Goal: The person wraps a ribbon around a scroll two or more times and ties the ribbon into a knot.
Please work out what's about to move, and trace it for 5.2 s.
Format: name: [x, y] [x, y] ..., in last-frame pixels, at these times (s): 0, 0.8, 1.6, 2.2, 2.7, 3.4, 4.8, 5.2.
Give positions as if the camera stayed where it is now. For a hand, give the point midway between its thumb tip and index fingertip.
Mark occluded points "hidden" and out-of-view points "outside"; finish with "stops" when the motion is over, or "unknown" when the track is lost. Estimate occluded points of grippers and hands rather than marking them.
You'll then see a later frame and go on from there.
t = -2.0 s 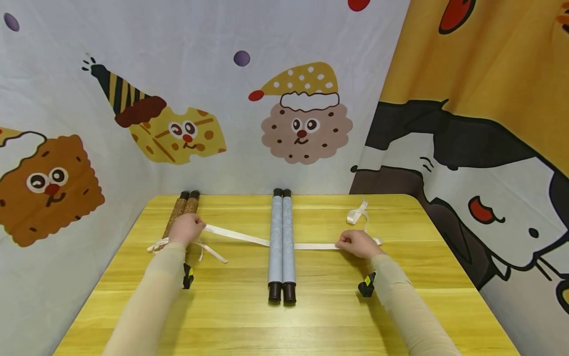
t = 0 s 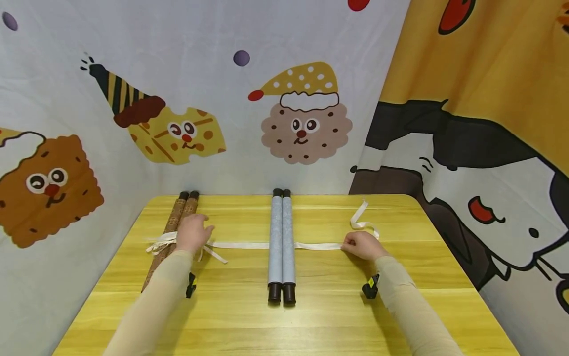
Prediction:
white ribbon: [279, 245] [280, 246] [281, 245] [280, 245] [281, 245] [295, 245] stops
left hand: [210, 224] [238, 249] [210, 233] [209, 227] [209, 219] [218, 219] [232, 238] [234, 237]
right hand: [346, 249] [346, 249] [339, 244] [337, 240] [354, 218] [367, 205] [333, 238] [337, 239]

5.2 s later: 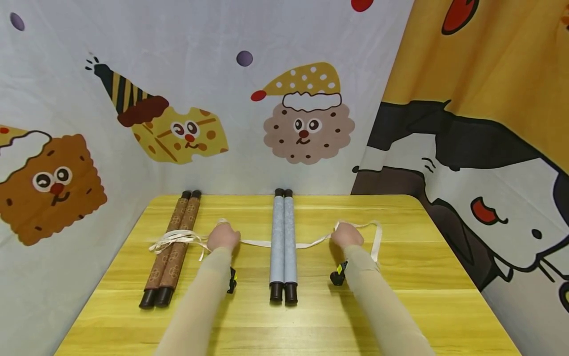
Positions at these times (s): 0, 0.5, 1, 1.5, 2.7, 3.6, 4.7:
white ribbon: [297, 245] [297, 244] [296, 243] [296, 240] [286, 200] [284, 217] [284, 219]
left hand: [236, 236] [223, 230] [222, 210] [244, 195] [296, 210] [292, 212] [289, 209]
right hand: [339, 239] [343, 231] [340, 214] [331, 193] [286, 190] [291, 196] [289, 206]

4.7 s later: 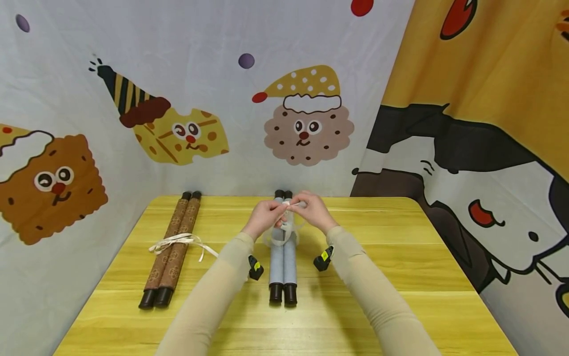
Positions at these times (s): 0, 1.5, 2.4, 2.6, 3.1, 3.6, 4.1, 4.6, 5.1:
white ribbon: [284, 220] [287, 218] [288, 219] [288, 217] [287, 210] [286, 214] [283, 232] [282, 237] [282, 238]
left hand: [289, 210] [285, 219] [288, 217] [285, 215] [272, 210] [251, 212] [222, 220] [212, 232] [213, 233]
right hand: [289, 207] [291, 201] [291, 202] [293, 201] [299, 202] [309, 210] [332, 224] [336, 236] [336, 239]

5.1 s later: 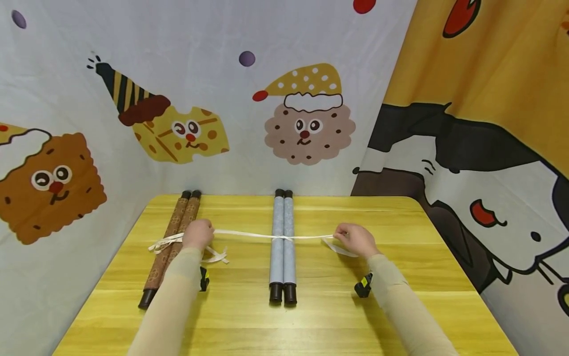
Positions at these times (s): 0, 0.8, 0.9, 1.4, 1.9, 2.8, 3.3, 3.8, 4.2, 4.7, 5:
left hand: [213, 232] [234, 228] [243, 229] [268, 249] [264, 253] [261, 236] [261, 242] [271, 222] [284, 224] [293, 235] [295, 241]

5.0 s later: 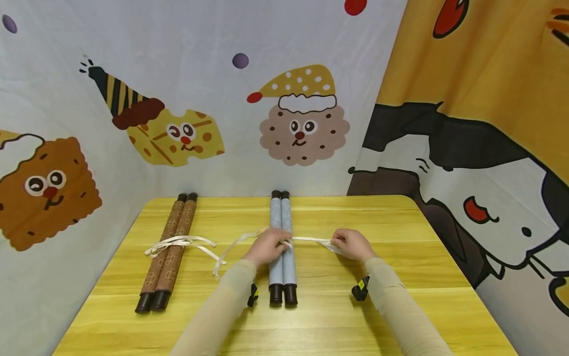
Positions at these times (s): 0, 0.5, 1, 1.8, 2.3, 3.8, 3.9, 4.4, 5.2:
white ribbon: [290, 239] [286, 237] [285, 239] [288, 239] [288, 239] [280, 227] [280, 227] [279, 225] [274, 227]
left hand: [291, 241] [288, 236] [281, 232] stops
right hand: [334, 243] [334, 243] [334, 242] [337, 232] [324, 247] [271, 192] [271, 194] [275, 207] [280, 233]

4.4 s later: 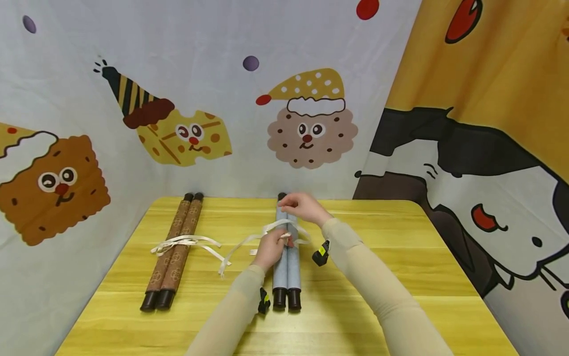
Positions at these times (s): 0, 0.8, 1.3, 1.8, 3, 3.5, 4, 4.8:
white ribbon: [284, 227] [280, 229] [284, 237] [281, 236] [284, 237] [283, 234] [284, 237] [293, 240]
left hand: [290, 239] [288, 238] [280, 230] [266, 253] [260, 218] [233, 201] [262, 220] [300, 248]
right hand: [281, 209] [286, 236] [290, 234] [291, 233] [294, 231] stops

